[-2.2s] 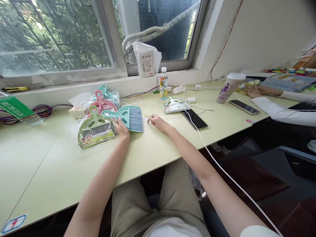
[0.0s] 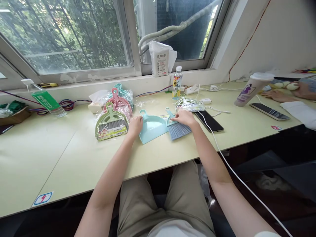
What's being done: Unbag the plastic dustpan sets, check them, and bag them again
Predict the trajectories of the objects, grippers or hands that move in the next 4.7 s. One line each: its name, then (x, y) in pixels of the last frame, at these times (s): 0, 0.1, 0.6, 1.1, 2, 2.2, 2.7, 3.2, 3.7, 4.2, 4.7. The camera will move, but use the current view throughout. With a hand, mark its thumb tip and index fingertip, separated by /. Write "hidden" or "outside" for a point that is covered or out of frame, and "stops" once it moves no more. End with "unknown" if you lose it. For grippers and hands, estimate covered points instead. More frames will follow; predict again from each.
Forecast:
teal plastic dustpan: (153, 128) (152, 128) (152, 129) (152, 128) (166, 132) (166, 131) (166, 133) (168, 133) (168, 132) (165, 132) (171, 134)
small teal hand brush: (176, 127) (178, 126) (178, 124) (179, 127) (166, 132) (167, 132) (167, 133) (169, 132) (169, 132) (167, 132) (168, 135)
left hand: (141, 119)/(144, 121) (139, 120)/(143, 120) (142, 119)/(142, 120) (141, 120)/(142, 122) (156, 123)/(155, 127) (151, 124)/(155, 122) (153, 125)/(156, 125) (154, 124)/(157, 124) (153, 125)/(156, 124) (151, 121)/(157, 118) (157, 123)/(149, 110)
right hand: (171, 119)/(176, 121) (173, 118)/(176, 119) (176, 115)/(179, 116) (174, 121)/(178, 121) (161, 125)/(164, 124) (161, 124)/(164, 124) (159, 128)/(160, 126) (160, 126)/(161, 125) (160, 127)/(161, 125) (157, 126)/(160, 124) (161, 118)/(161, 117)

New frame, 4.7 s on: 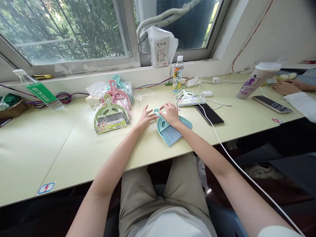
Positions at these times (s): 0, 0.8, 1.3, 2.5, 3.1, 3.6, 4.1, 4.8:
teal plastic dustpan: (171, 127) (161, 114) (143, 105) (152, 113) (155, 114) (153, 115) (155, 115) (155, 114)
small teal hand brush: (167, 128) (160, 115) (143, 106) (152, 114) (153, 116) (152, 116) (154, 115) (155, 114)
yellow-green paper label: hidden hidden (161, 116) (168, 113) (160, 127) (160, 124) (158, 122) (159, 120)
left hand: (157, 116)/(148, 103) (152, 110)/(152, 107) (141, 109)/(136, 105) (149, 116)/(149, 109) (151, 118)/(151, 109) (153, 117)/(152, 110) (152, 121)/(153, 111) (151, 120)/(151, 109)
right hand: (160, 111)/(161, 111) (175, 98)/(170, 97) (162, 116)/(159, 112) (166, 109)/(162, 103) (158, 124)/(153, 122) (157, 120)/(153, 107) (157, 117)/(154, 115) (169, 120)/(172, 117)

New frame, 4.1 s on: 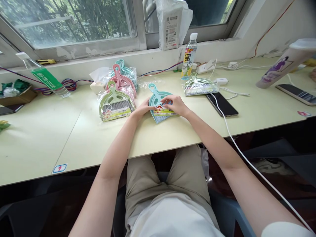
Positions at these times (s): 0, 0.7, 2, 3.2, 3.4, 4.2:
teal plastic dustpan: (161, 103) (161, 102) (161, 102) (157, 93) stops
small teal hand brush: (160, 104) (161, 103) (161, 103) (157, 93) stops
yellow-green paper label: (164, 111) (166, 109) (165, 107) (164, 98) stops
left hand: (158, 110)/(159, 99) (156, 109)/(156, 97) (154, 103)/(156, 98) (157, 100)/(146, 88) (158, 100)/(146, 88) (160, 101)/(152, 91)
right hand: (163, 106)/(160, 103) (176, 109)/(180, 106) unknown

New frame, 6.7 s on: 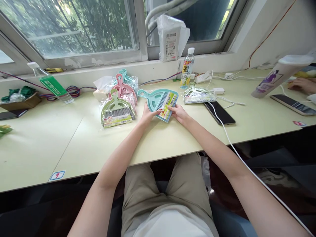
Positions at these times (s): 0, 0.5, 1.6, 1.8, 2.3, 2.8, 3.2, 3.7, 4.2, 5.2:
teal plastic dustpan: (161, 102) (173, 91) (174, 94) (171, 98) (169, 103) (170, 101) (170, 101) (166, 101) (167, 96) (171, 93)
small teal hand brush: (161, 102) (173, 92) (174, 94) (171, 98) (170, 103) (170, 101) (170, 101) (166, 101) (167, 97) (171, 93)
yellow-green paper label: (168, 106) (181, 96) (181, 97) (179, 99) (178, 103) (176, 101) (176, 103) (171, 104) (172, 100) (176, 99)
clear plastic bag: hidden (146, 93) (151, 102) (150, 102) (152, 95) (152, 95) (151, 88) (150, 91) (159, 79) (162, 84)
left hand: (162, 110)/(154, 100) (153, 103)/(152, 95) (156, 110)/(156, 107) (153, 110)/(154, 109) (144, 103)/(147, 103) (145, 101)/(147, 102) (152, 101)/(154, 102) (155, 106)/(161, 97) (149, 95)/(131, 90) (165, 98)/(168, 96)
right hand: (167, 107)/(167, 105) (178, 97)/(179, 95) (178, 99)/(180, 96) (178, 102)/(179, 98) (178, 106)/(177, 102) (174, 103)/(176, 100) (174, 104)/(177, 102) (169, 106)/(171, 103) (171, 103)/(173, 101) (173, 100)/(175, 98)

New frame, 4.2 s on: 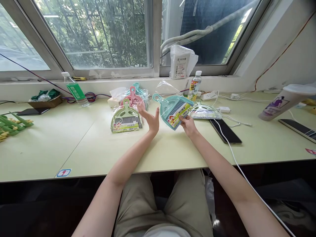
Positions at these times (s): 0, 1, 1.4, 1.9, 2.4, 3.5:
teal plastic dustpan: (174, 109) (178, 107) (180, 105) (180, 106) (179, 106) (177, 105)
small teal hand brush: (174, 110) (178, 107) (180, 105) (180, 107) (179, 106) (177, 106)
clear plastic bag: (168, 94) (171, 98) stops
left hand: (159, 107)/(143, 101) (173, 112)/(176, 110) (180, 117)/(179, 113) (180, 120)/(175, 114) (174, 115)/(170, 112) (175, 117)/(169, 111)

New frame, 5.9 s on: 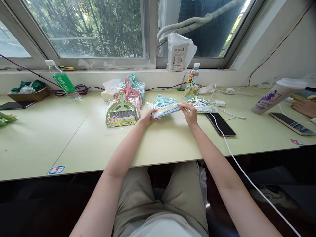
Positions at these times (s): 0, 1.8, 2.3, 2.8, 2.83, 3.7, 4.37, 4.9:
teal plastic dustpan: (165, 107) (185, 106) (203, 103) (199, 104) (199, 104) (179, 107) (162, 101) (161, 99)
small teal hand brush: (165, 106) (185, 106) (203, 103) (199, 103) (199, 103) (179, 106) (162, 101) (161, 99)
yellow-green paper label: (166, 111) (186, 112) (204, 108) (199, 108) (198, 108) (181, 112) (162, 106) (160, 104)
clear plastic bag: (163, 105) (184, 105) (202, 103) (198, 103) (198, 102) (178, 106) (161, 100) (160, 99)
bagged green dustpan set: (203, 106) hidden hidden hidden hidden (180, 103) (161, 103) (161, 101)
left hand: (158, 108)/(159, 108) (166, 109)/(167, 110) (168, 117)/(171, 117) (168, 118)/(171, 118) (168, 118)/(171, 118) (165, 116)/(169, 116) (162, 117)/(163, 111) (160, 112)/(160, 107)
right hand: (180, 106)/(178, 104) (194, 108)/(196, 105) (215, 106)/(219, 102) (209, 107)/(212, 107) (209, 108)/(211, 107) (191, 105)/(193, 102) (173, 104)/(174, 103) (167, 109)/(164, 106)

